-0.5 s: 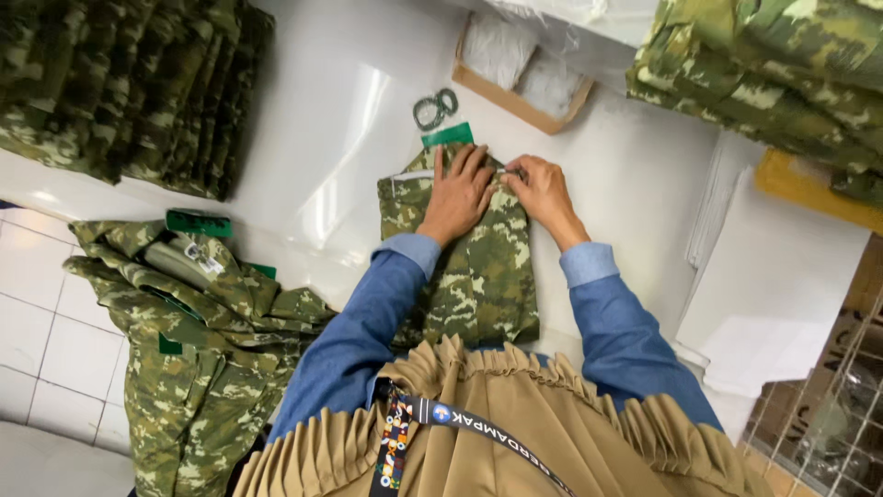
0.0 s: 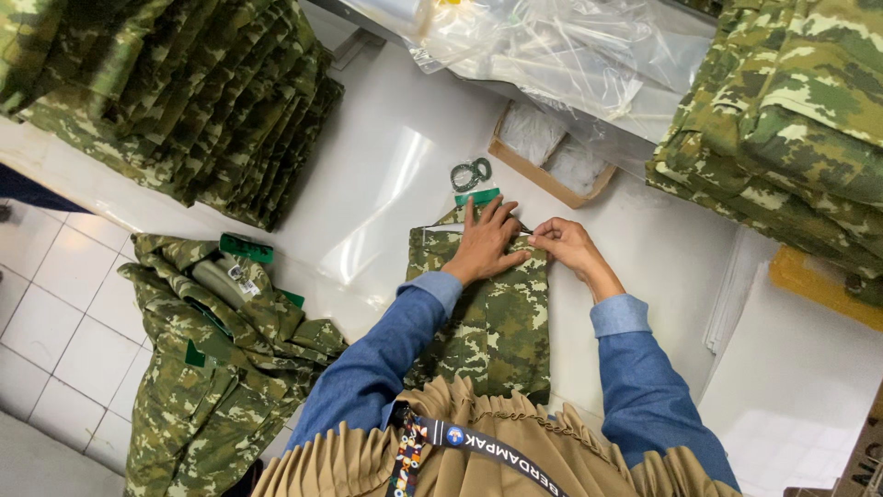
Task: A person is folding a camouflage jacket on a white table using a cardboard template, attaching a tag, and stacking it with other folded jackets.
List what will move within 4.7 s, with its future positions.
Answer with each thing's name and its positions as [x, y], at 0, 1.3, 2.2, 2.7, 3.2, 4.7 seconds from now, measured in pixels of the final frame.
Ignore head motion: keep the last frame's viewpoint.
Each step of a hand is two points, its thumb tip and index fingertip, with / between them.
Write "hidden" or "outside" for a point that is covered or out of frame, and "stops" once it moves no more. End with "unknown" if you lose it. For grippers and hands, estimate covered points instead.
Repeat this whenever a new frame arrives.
folded camouflage jacket: [486, 306] [475, 309] [481, 296] [482, 295] [480, 294] [427, 263]
green hang tag: [477, 197] [477, 197] [477, 197] [477, 197] [477, 197] [408, 180]
small clear plastic clip: hidden [537, 218] [524, 221] [520, 221] [519, 226] hidden
left hand: [531, 259]/[516, 236] [531, 252]/[526, 242] [525, 237]/[515, 240] [525, 233]/[516, 235] [533, 233]/[518, 233] [411, 190]/[391, 167]
right hand: [529, 245]/[531, 238] [541, 212]/[539, 210] [529, 220]/[521, 223] [520, 220]/[526, 228] [518, 227]/[518, 228] [405, 206]/[415, 164]

